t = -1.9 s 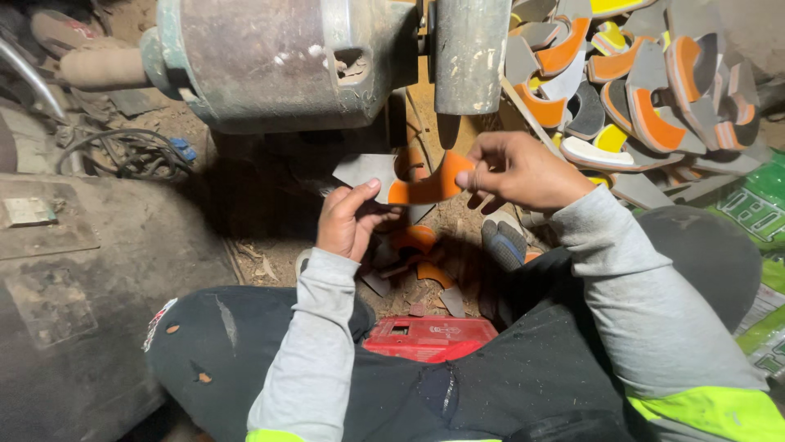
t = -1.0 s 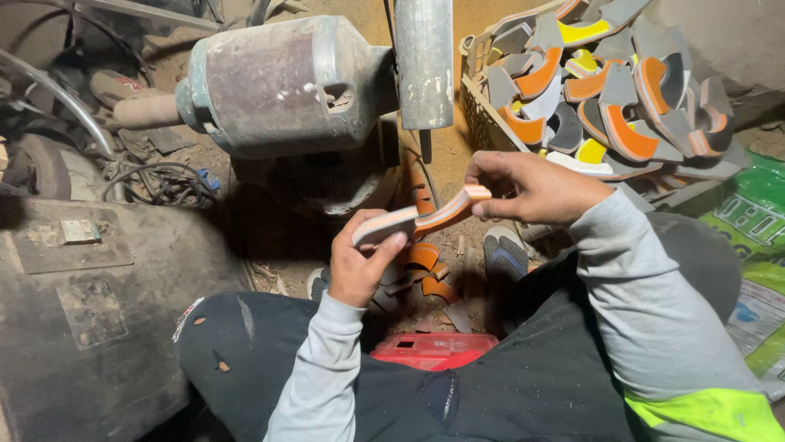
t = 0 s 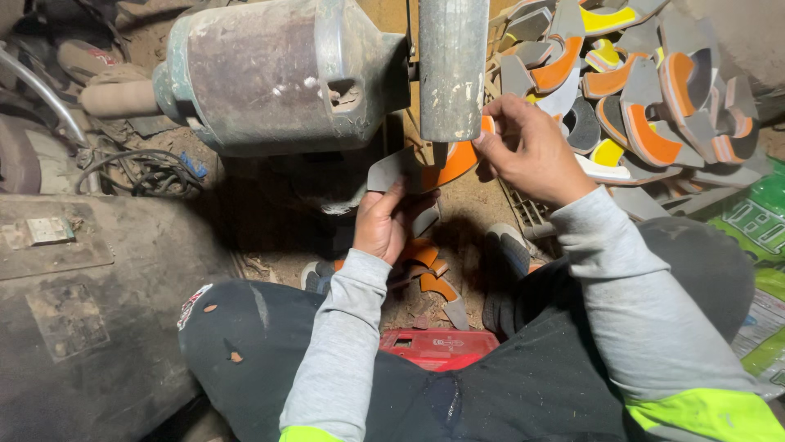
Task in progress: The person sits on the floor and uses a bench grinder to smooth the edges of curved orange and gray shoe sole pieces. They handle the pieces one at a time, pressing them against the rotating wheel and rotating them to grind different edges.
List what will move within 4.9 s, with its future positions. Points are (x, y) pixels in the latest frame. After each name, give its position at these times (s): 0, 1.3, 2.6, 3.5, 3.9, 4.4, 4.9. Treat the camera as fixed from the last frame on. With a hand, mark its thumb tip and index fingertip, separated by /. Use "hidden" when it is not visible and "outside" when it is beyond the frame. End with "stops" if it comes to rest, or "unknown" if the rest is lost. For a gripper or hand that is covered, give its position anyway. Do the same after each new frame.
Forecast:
curved orange and gray sole piece: (432, 176) (438, 182) (430, 184) (405, 206) (425, 193) (421, 196) (389, 241)
left hand: (399, 180)/(407, 164) (401, 198)/(416, 191) (401, 196)/(418, 187) (370, 203)/(377, 205) (400, 196)/(410, 183) (394, 198)/(407, 191) (366, 227)/(377, 212)
right hand: (474, 135)/(478, 126) (484, 145)/(492, 162) (459, 135)/(463, 144) (454, 202)/(464, 210) (472, 155)/(483, 170) (459, 163)/(475, 176) (444, 283)/(436, 256)

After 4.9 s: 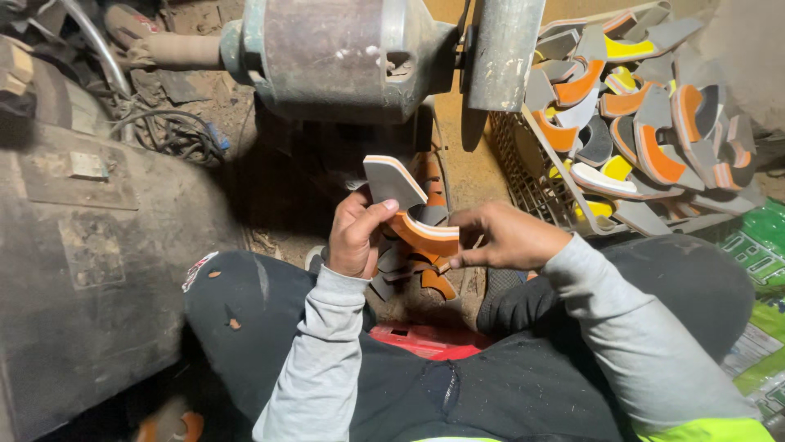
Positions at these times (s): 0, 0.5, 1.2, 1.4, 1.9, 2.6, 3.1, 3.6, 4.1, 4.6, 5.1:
curved orange and gray sole piece: (406, 222) (418, 241) (447, 223) (449, 222) (457, 227) (560, 156) (638, 105) hidden hidden hidden hidden
curved orange and gray sole piece: (446, 291) (446, 291) (446, 291) (446, 291) (446, 291) (446, 291) (446, 291) (446, 291) (446, 291) (446, 305) (469, 261)
left hand: (387, 205)/(398, 194) (400, 213)/(404, 213) (405, 216)/(412, 248) (407, 217)/(407, 254) (419, 225)/(424, 257) (418, 257)/(411, 251) (416, 256)/(412, 253) (400, 242)/(397, 238) (424, 270)/(415, 247) (454, 297)/(454, 290) (468, 269)/(469, 237)
right hand: (452, 269)/(446, 245) (449, 268)/(437, 241) (492, 182)/(469, 232) (493, 187)/(476, 232) (480, 199)/(493, 230) (591, 140)/(593, 149) (737, 89)/(683, 111) (711, 250)/(734, 265) (617, 107)/(622, 125) (492, 175)/(513, 175) (477, 222)/(474, 197)

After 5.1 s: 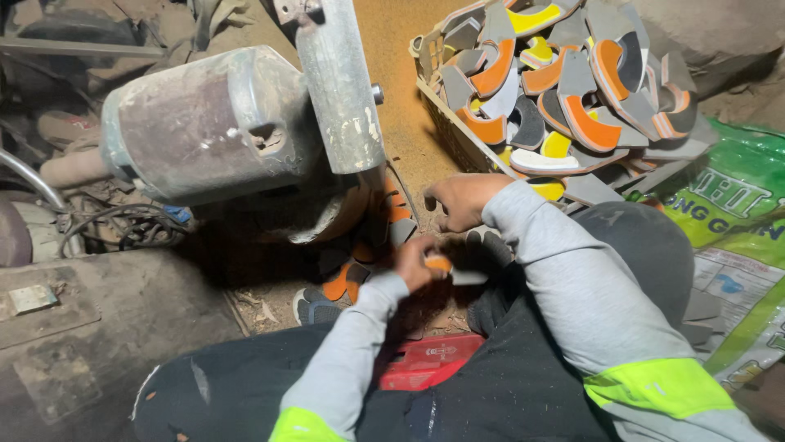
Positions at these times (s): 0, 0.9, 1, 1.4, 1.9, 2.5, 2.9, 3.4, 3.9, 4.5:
curved orange and gray sole piece: (446, 268) (451, 175) (447, 174) (445, 174) (447, 191) (450, 187) (445, 193) (428, 192) (427, 186) (420, 178)
left hand: (451, 273)/(445, 240) (476, 220)/(486, 216) (478, 217)/(489, 217) (475, 212)/(487, 213) (478, 240)/(464, 248) (479, 236)/(486, 243) (456, 228)/(435, 204) (478, 216)/(470, 205) (489, 207)/(482, 195) (490, 207)/(484, 192)
right hand: (440, 231)/(432, 205) (420, 142)/(421, 148) (419, 140)/(421, 142) (413, 136)/(416, 134) (435, 162)/(439, 147) (427, 161)/(435, 163) (439, 175)/(445, 159) (429, 198)/(410, 156) (423, 192)/(409, 145) (419, 187)/(412, 141)

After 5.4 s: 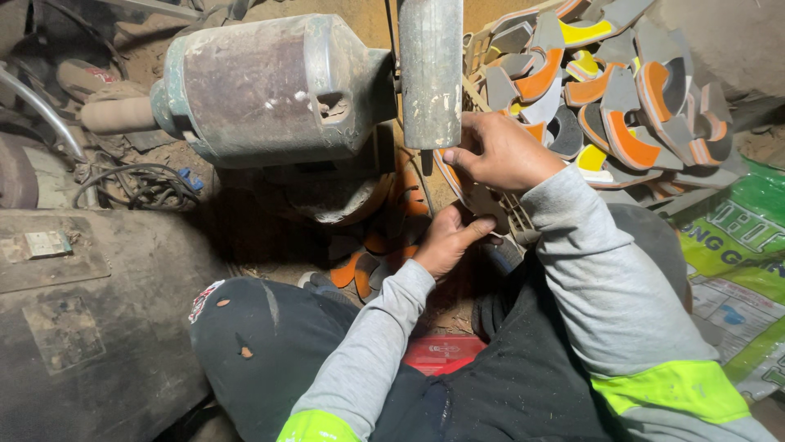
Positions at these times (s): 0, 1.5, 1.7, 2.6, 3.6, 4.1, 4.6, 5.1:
curved orange and gray sole piece: (459, 187) (443, 172) (441, 171) (462, 190) (477, 200) (460, 188) (452, 173) (448, 170)
left hand: (490, 222)/(494, 204) (443, 196)/(457, 197) (442, 190)/(457, 194) (495, 226)/(492, 210) (495, 233)/(475, 218) (504, 229)/(515, 215) (510, 216)/(520, 194) (518, 205)/(529, 188)
right hand: (447, 154)/(457, 142) (445, 127)/(461, 123) (442, 125)/(459, 126) (444, 158)/(445, 133) (489, 188)/(465, 148) (453, 182)/(462, 145) (457, 182)/(452, 141) (461, 179)/(458, 148)

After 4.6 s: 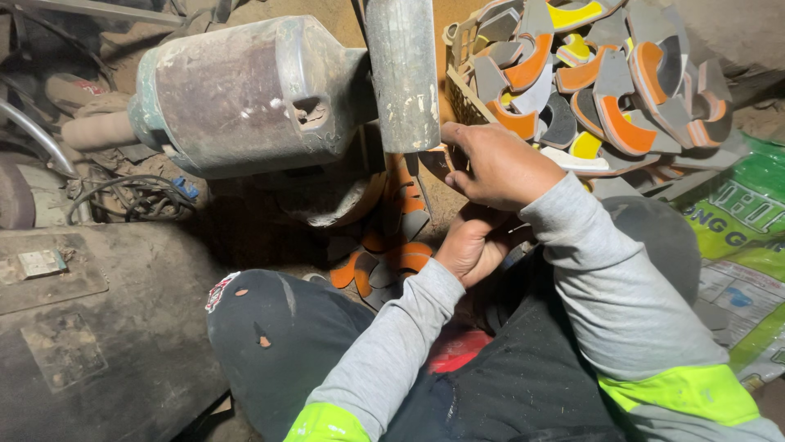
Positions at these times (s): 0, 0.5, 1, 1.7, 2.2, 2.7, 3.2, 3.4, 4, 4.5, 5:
curved orange and gray sole piece: (444, 168) (441, 165) (443, 166) (430, 171) (432, 164) (434, 163) (457, 200) (450, 196) (443, 161) stops
left hand: (505, 209)/(515, 186) (513, 197)/(524, 179) (494, 201)/(507, 178) (451, 193)/(455, 179) (446, 181)/(455, 163) (442, 171)/(451, 162) (494, 218)/(496, 213) (465, 226)/(453, 214) (498, 212)/(506, 186) (506, 198)/(525, 187) (492, 206)/(504, 181)
right hand: (450, 178)/(443, 136) (453, 174)/(449, 143) (440, 159)/(433, 118) (437, 133)/(440, 120) (426, 118)/(442, 110) (422, 113)/(444, 103) (454, 176)/(457, 167) (460, 180)/(461, 171) (444, 163)/(450, 124) (459, 165)/(451, 138) (437, 150)/(446, 121)

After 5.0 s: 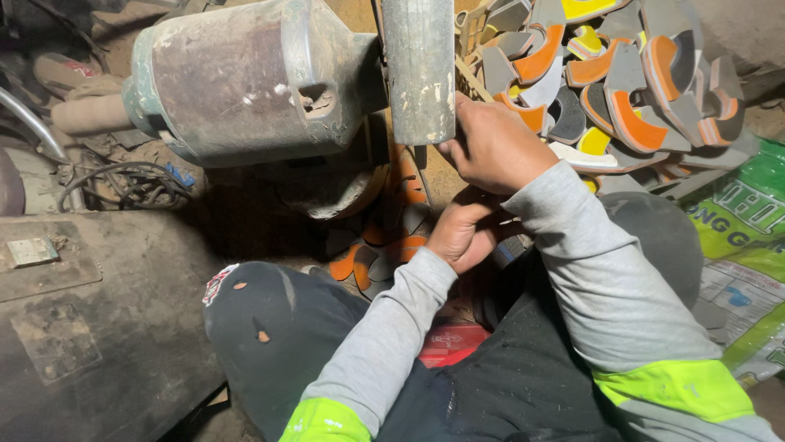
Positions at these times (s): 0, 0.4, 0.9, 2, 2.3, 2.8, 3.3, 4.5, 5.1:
curved orange and gray sole piece: (444, 151) (436, 163) (437, 155) (447, 178) (444, 166) (441, 157) (440, 153) (478, 172) (434, 173)
left hand: (497, 202)/(509, 176) (458, 191)/(466, 186) (452, 168)/(457, 169) (460, 212)/(437, 195) (478, 193)/(478, 195) (475, 179)/(478, 182) (527, 191)/(537, 179) (503, 201)/(499, 188) (441, 209)/(430, 214)
right hand: (442, 143)/(452, 113) (443, 118)/(453, 107) (435, 99)/(453, 86) (465, 152)/(464, 142) (436, 119)/(446, 101) (438, 98)/(444, 92) (443, 144)/(432, 115) (491, 133)/(492, 129) (450, 159)/(457, 116)

